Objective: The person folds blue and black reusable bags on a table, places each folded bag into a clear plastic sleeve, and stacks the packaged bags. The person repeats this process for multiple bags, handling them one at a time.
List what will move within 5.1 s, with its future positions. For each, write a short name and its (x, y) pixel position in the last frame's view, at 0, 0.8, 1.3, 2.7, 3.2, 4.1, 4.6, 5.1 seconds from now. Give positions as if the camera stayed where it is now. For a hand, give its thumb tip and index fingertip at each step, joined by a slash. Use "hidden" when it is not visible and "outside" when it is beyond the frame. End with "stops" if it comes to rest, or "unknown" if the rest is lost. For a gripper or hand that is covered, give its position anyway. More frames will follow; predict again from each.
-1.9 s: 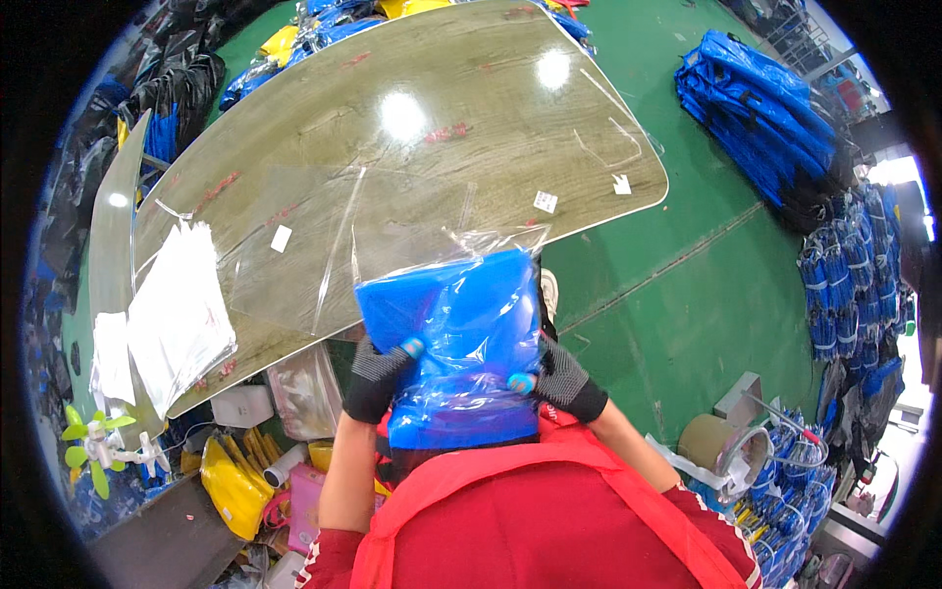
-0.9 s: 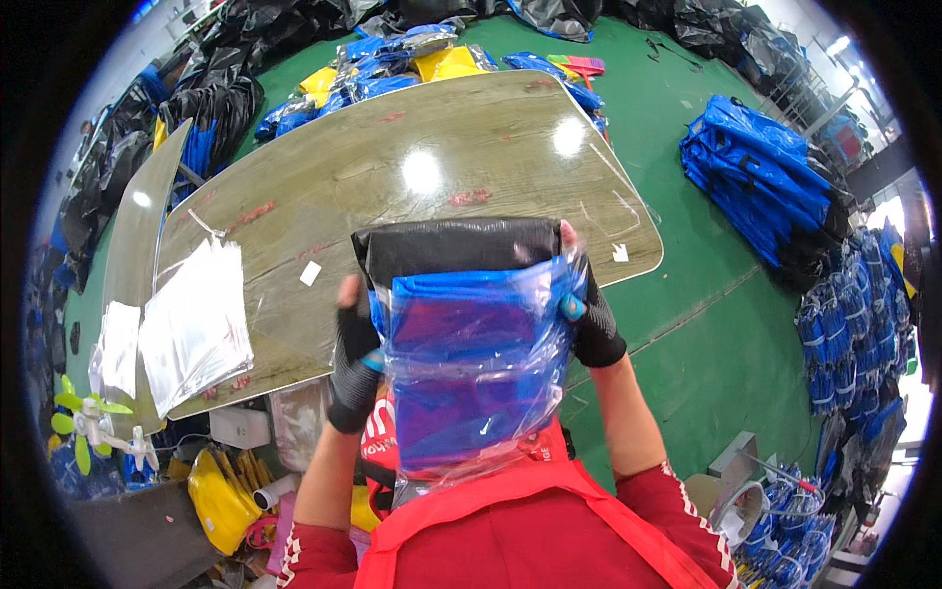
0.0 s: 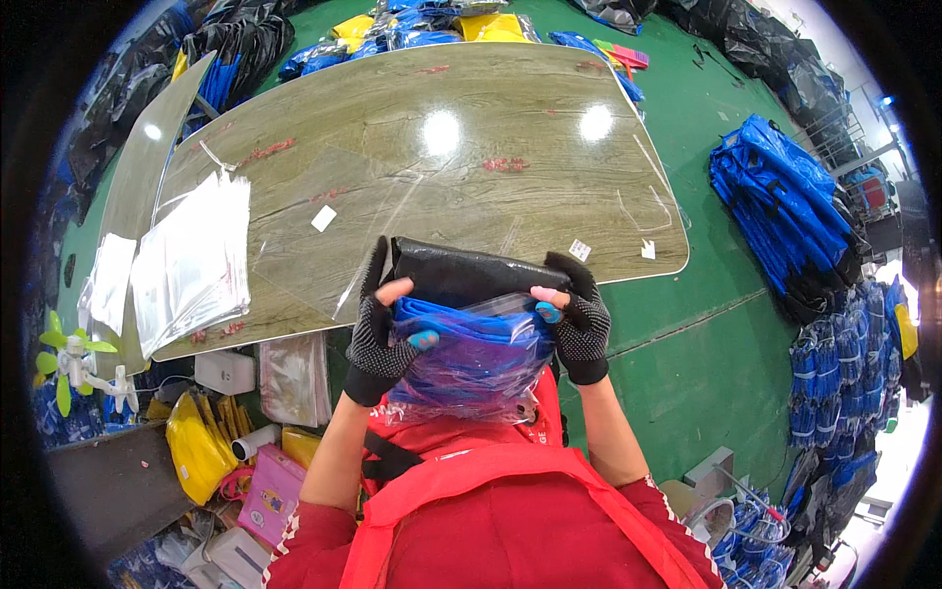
folded blue and black bag: (471, 324) (506, 321) (515, 336) (487, 333) (498, 335) (477, 349) (495, 341) outside
clear plastic sleeve: (471, 358) (515, 269) (528, 300) (487, 310) (497, 314) (478, 343) (494, 335) outside
left hand: (434, 330)/(413, 280) (503, 120)/(504, 129) (494, 195)/(489, 205) (407, 185)/(423, 184) (417, 194)/(434, 190) (387, 311)/(395, 298) (445, 296)/(447, 259) (288, 213)/(285, 207)
right hand: (536, 306)/(534, 289) (611, 117)/(588, 123) (634, 158)/(564, 127) (434, 183)/(426, 171) (453, 197)/(441, 179) (598, 296)/(576, 286) (537, 300)/(530, 252) (475, 169)/(473, 147)

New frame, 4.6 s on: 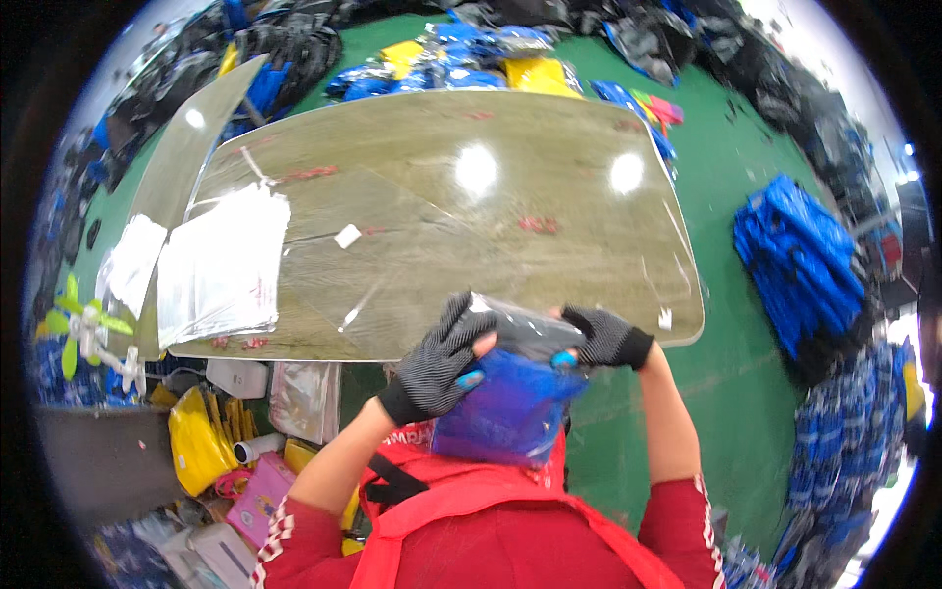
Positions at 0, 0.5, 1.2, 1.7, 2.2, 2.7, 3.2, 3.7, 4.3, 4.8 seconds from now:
folded blue and black bag: (508, 386) (556, 1) (518, 54) stops
clear plastic sleeve: (508, 380) (560, 8) (518, 57) stops
stack of large clear sleeves with pink strips: (224, 268) (224, 268) (256, 276) (250, 265) (252, 263) (340, 300) (425, 352) (432, 280) (435, 340) (395, 356)
left hand: (471, 347)/(476, 312) (324, 238)/(322, 232) (186, 285)/(167, 298) (204, 266)/(186, 269) (205, 261)/(183, 267) (254, 333)/(237, 325) (329, 368)/(335, 358) (296, 300)/(309, 281) (354, 346)/(361, 339) (352, 368)/(353, 349)
right hand: (555, 359)/(554, 311) (511, 224)/(511, 202) (299, 218)/(341, 192) (282, 216)/(299, 228) (267, 227)/(277, 226) (420, 260)/(420, 258) (519, 327)/(530, 311) (557, 241)/(574, 210) (485, 287)/(489, 259) (420, 313)/(428, 306)

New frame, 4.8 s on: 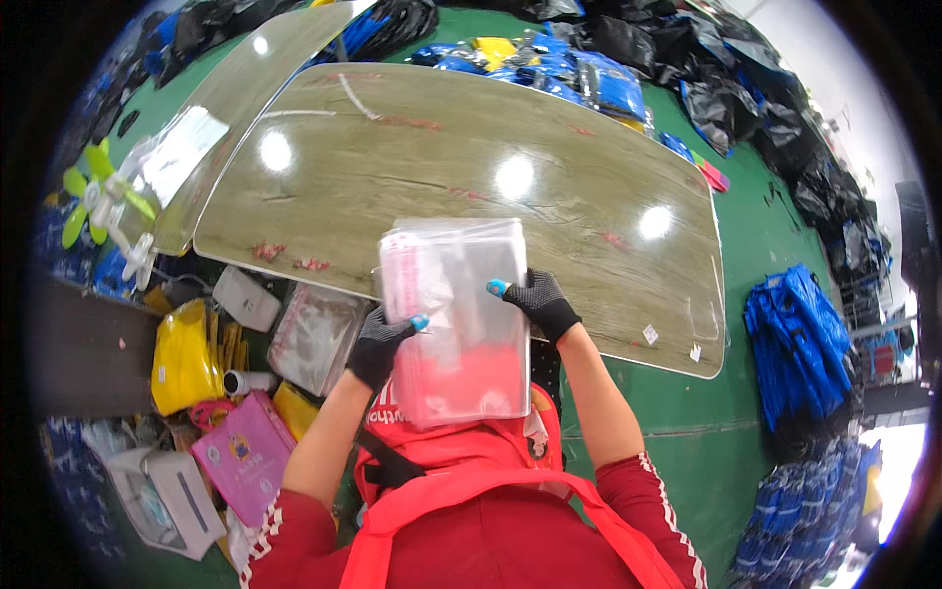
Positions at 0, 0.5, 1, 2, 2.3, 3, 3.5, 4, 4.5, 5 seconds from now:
stack of large clear sleeves with pink strips: (456, 321) (507, 211) (486, 208) (330, 407) (351, 429) (328, 336) (312, 341) stops
stack of smaller clear sleeves: hidden hidden (263, 257) (263, 257) (263, 257) (263, 257) (263, 257) (279, 238) (252, 248) (191, 347)
left hand: (416, 319)/(417, 303) (450, 235)/(444, 196) (432, 287)/(419, 272) (330, 435)/(336, 430) (351, 453)/(355, 458) (323, 355)/(329, 357) (327, 300)/(319, 297) (324, 253)/(320, 251) (295, 224)/(295, 223) (203, 378)/(201, 369)
right hand: (501, 286)/(502, 283) (574, 215)/(589, 188) (528, 222)/(534, 196) (347, 263)/(351, 254) (342, 259)/(343, 249) (354, 266)/(358, 258) (326, 229)/(342, 222) (331, 235)/(352, 229) (334, 234)/(348, 225) (318, 255)/(325, 256)

